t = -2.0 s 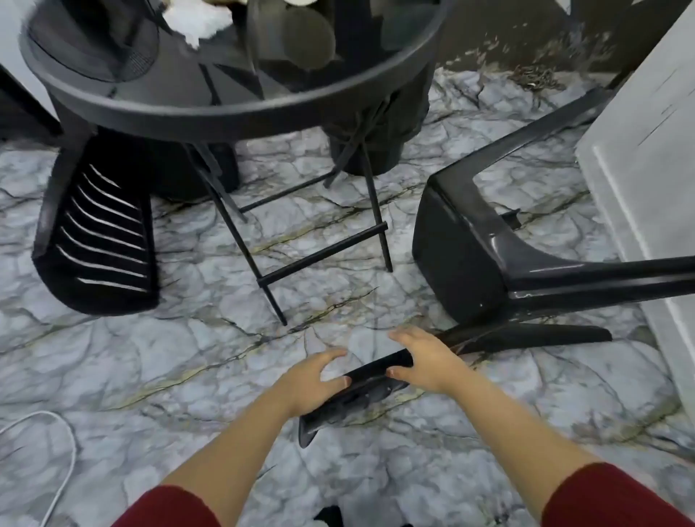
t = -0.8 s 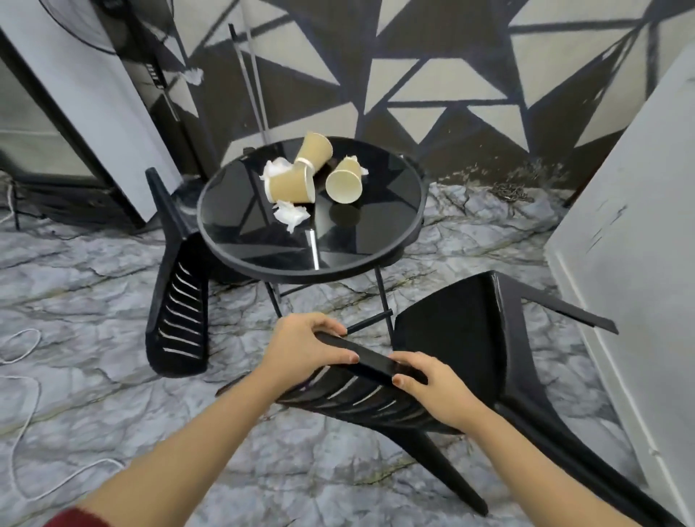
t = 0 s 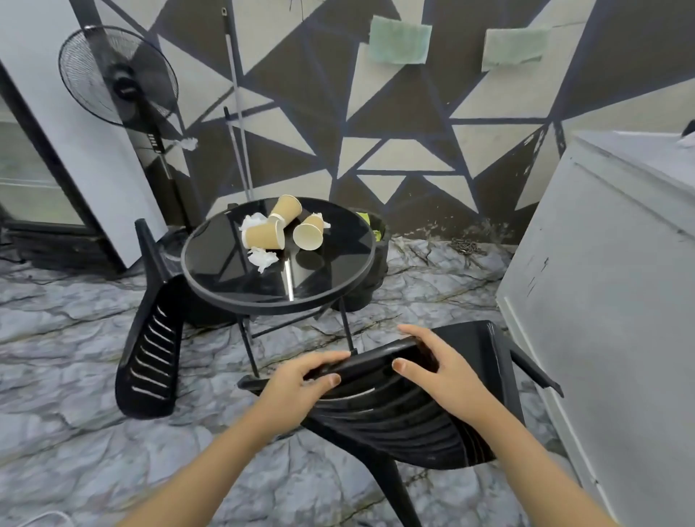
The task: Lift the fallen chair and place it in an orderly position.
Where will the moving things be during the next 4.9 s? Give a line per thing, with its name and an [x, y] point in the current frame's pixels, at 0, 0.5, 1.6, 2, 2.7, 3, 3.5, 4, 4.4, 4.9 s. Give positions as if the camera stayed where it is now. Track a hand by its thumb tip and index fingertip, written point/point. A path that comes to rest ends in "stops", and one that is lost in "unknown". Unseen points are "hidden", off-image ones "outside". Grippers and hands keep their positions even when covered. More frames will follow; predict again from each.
black plastic chair: [418, 413] [447, 430] [452, 389] [414, 350] [405, 307] [421, 307] [436, 309] [435, 294] [429, 291] [438, 289]
left hand: [338, 376]/[352, 354] [330, 391]/[339, 390] [345, 328]/[341, 332] [315, 288]/[313, 285] [357, 272]/[342, 265] [375, 267]/[365, 267] [394, 256]/[378, 251] [436, 265]/[412, 274] [423, 248]/[404, 249] [457, 279]/[441, 274]
right hand: [393, 361]/[394, 327] [489, 382]/[511, 363] [544, 317]/[557, 303] [489, 246]/[504, 246] [474, 228]/[476, 223] [471, 218]/[481, 212] [499, 216]/[492, 219] [468, 207]/[481, 195] [468, 218]/[480, 206] [504, 205]/[487, 207]

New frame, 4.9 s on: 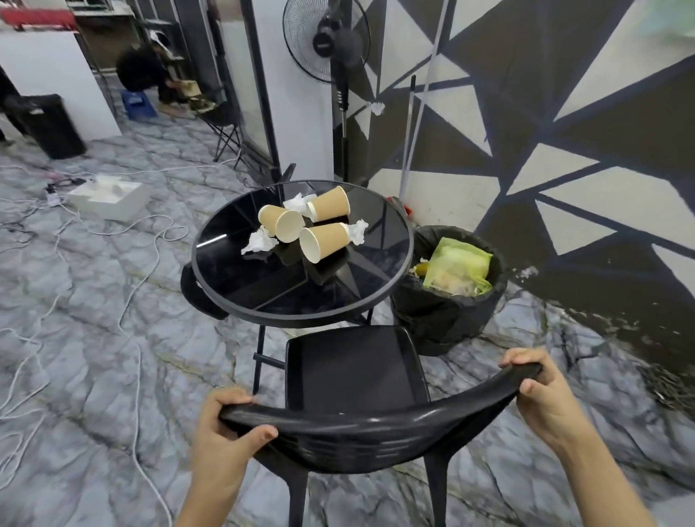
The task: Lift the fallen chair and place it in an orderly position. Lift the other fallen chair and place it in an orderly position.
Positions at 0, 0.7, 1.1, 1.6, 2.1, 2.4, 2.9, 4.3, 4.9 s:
black plastic chair: [361, 418] [339, 430] [335, 452] [328, 449] [296, 445] stops
left hand: [282, 437]/[258, 407] [227, 450]/[216, 409] [204, 477]/[199, 434] [208, 471]/[199, 435] [109, 421]/[129, 392] [23, 419]/[36, 394] outside outside/[1, 267] [71, 199]/[79, 199]
right hand: [531, 394]/[521, 369] [478, 439]/[489, 408] [486, 477]/[484, 437] [475, 439]/[474, 435] [330, 362]/[338, 332] [96, 391]/[117, 348] [48, 449]/[76, 408] [47, 260]/[65, 253] [108, 199]/[122, 198]

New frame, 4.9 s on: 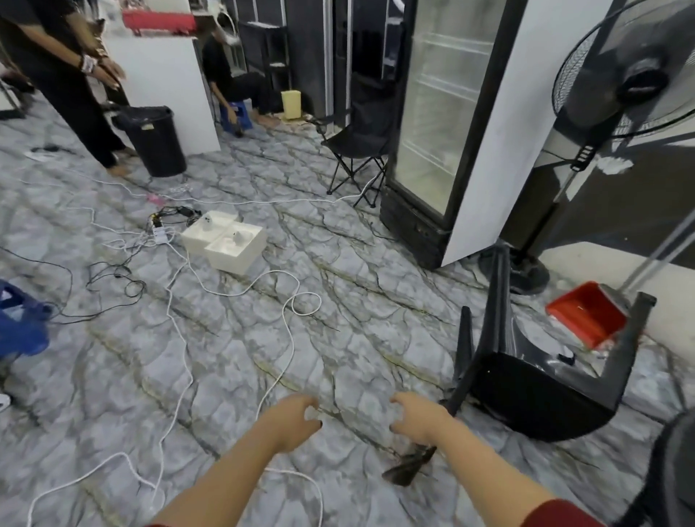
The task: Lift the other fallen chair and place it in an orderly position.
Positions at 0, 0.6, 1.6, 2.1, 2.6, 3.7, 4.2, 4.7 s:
black plastic chair: [505, 380] [505, 380] [505, 380] [487, 371] [485, 374] [487, 318] [493, 279] [489, 255]
left hand: [321, 416]/[319, 397] [353, 289]/[357, 285] [489, 307]/[494, 312] [479, 355]/[484, 363] [453, 400]/[459, 410] [483, 272]/[494, 293] [499, 203]/[506, 193] [480, 143]/[511, 154]
right hand: [387, 421]/[389, 395] [395, 310]/[407, 309] [492, 355]/[503, 365] [451, 392]/[462, 411] [445, 422]/[449, 435] [494, 297]/[504, 299] [494, 193]/[508, 194] [474, 190]/[479, 175]

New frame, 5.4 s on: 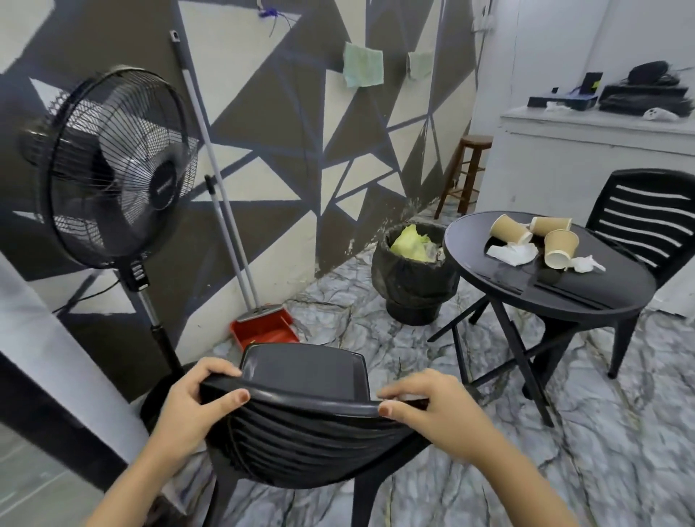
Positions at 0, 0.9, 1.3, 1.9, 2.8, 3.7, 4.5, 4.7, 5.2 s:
black plastic chair: [304, 424] [290, 433] [313, 423] [435, 379] [454, 333] [436, 335] [417, 325] [421, 327] [420, 335]
left hand: [244, 399]/[237, 378] [176, 404]/[174, 376] [205, 358]/[197, 352] [377, 268]/[371, 267] [426, 208]/[425, 215] [401, 205]/[410, 210] [376, 197]/[387, 201] [380, 196]/[389, 199] [374, 210]/[385, 213]
right hand: [378, 405]/[372, 399] [396, 397]/[388, 371] [416, 360]/[415, 348] [573, 315]/[562, 315] [530, 256]/[546, 274] [462, 268]/[478, 284] [430, 285]/[430, 264] [436, 282]/[436, 262] [410, 281]/[424, 277]

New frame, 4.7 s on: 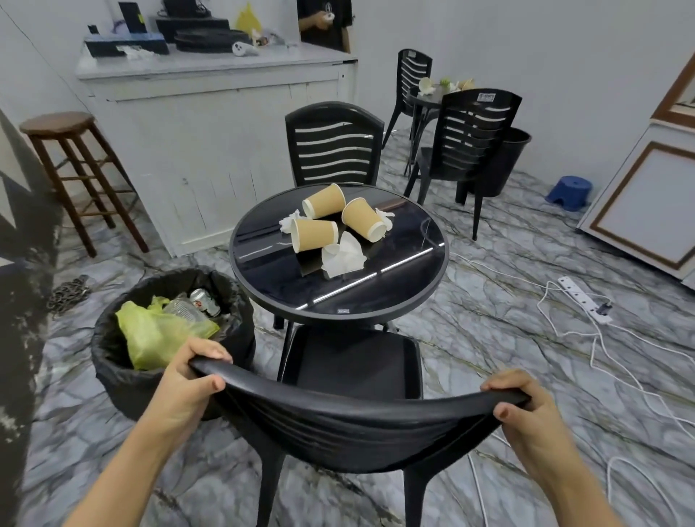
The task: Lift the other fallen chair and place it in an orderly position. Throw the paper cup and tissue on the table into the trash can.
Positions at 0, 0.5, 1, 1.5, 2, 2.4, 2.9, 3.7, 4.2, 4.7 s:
black plastic chair: [347, 418] [348, 423] [344, 419] [349, 418] [339, 385] stops
left hand: [216, 391]/[212, 363] [229, 427]/[224, 391] [200, 428]/[205, 394] [205, 431]/[209, 399] [206, 416]/[188, 382] outside/[133, 521] outside [8, 508]/[24, 482] [33, 376]/[51, 360] [116, 273]/[134, 264]
right hand: [478, 408]/[495, 397] [484, 461]/[502, 435] [461, 452]/[472, 428] [469, 445]/[474, 429] [450, 389]/[444, 376] outside outside [76, 461]/[86, 444] [101, 347]/[112, 342] [156, 266]/[166, 260]

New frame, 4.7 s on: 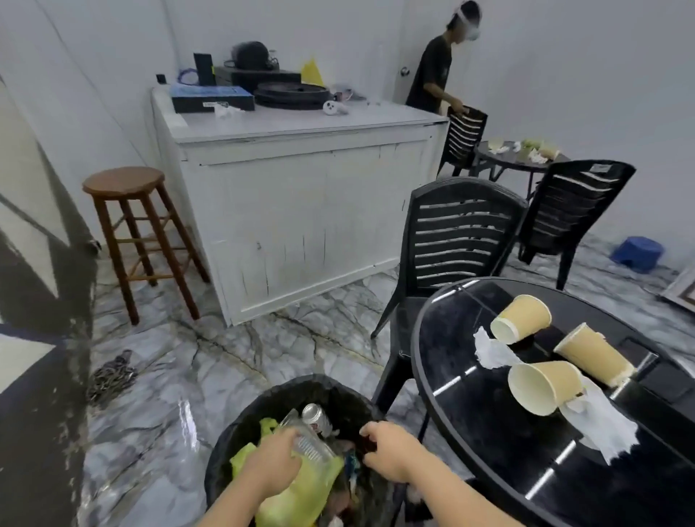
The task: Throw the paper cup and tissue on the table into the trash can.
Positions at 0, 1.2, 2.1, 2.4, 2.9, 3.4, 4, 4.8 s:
tan paper cup: [521, 318] [521, 318] [536, 313] [535, 313] [498, 293] [339, 331] [279, 479] [298, 520]
tan paper cup: [594, 355] [594, 355] [585, 341] [586, 338] [546, 298] [391, 317] [337, 470] [328, 503]
left hand: [295, 453]/[304, 426] [514, 332]/[520, 312] [540, 326]/[537, 292] [540, 329]/[534, 289] [504, 311]/[490, 268] [349, 344]/[322, 306] [295, 489]/[256, 446] outside/[272, 500]
right hand: [365, 452]/[359, 427] [570, 362]/[579, 344] [571, 347]/[583, 312] [569, 341]/[591, 310] [528, 304]/[559, 272] [377, 330]/[399, 289] [322, 479]/[342, 428] [318, 526]/[330, 473]

